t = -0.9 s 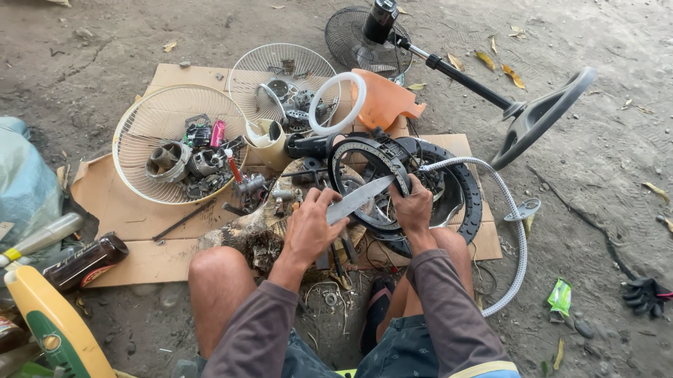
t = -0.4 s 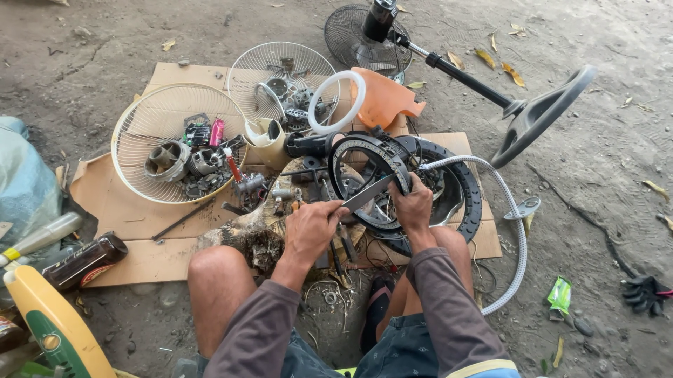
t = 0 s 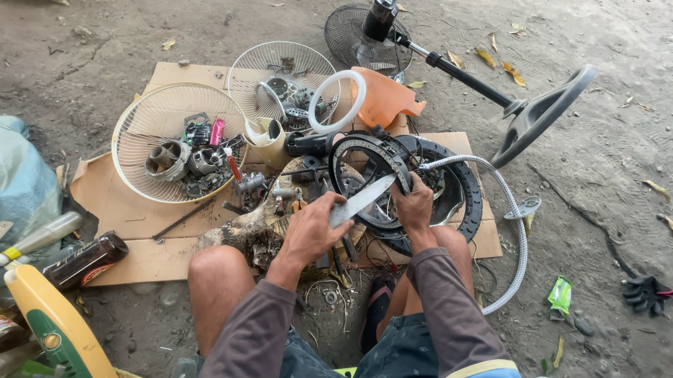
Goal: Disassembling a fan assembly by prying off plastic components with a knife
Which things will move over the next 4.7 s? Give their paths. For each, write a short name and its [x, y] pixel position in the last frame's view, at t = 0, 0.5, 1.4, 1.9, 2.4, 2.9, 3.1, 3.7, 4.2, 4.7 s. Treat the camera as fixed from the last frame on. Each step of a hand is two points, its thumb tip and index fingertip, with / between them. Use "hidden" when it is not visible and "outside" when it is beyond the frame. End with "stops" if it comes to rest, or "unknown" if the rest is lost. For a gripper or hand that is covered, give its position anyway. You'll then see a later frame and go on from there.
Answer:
black plastic ring: [370, 182] [369, 182] [369, 189] [371, 190] [369, 192] [370, 192] [369, 194] [367, 194] [367, 195] [372, 179]
left hand: [347, 225]/[342, 204] [342, 207]/[341, 194] [342, 216]/[342, 204] [342, 220]/[342, 214] [340, 218]/[335, 203] [343, 224]/[340, 220] [338, 221]/[340, 221] [339, 219]/[337, 222] [344, 224]/[338, 212] [346, 209]/[342, 207]
right hand: [387, 182]/[395, 186] [386, 182]/[394, 185] [388, 189]/[394, 183] [390, 189]/[395, 189] [395, 190]/[390, 193] [396, 187]/[391, 191] [394, 188]/[390, 190] [393, 188]/[389, 194] [389, 189]/[388, 195] [404, 170]/[399, 189]

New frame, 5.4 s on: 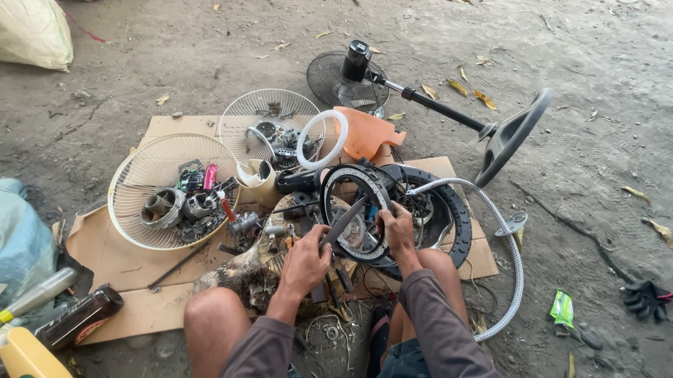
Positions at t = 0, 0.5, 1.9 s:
right hand: [379, 211]/[374, 213] [386, 202]/[386, 200] [375, 206]/[382, 205]

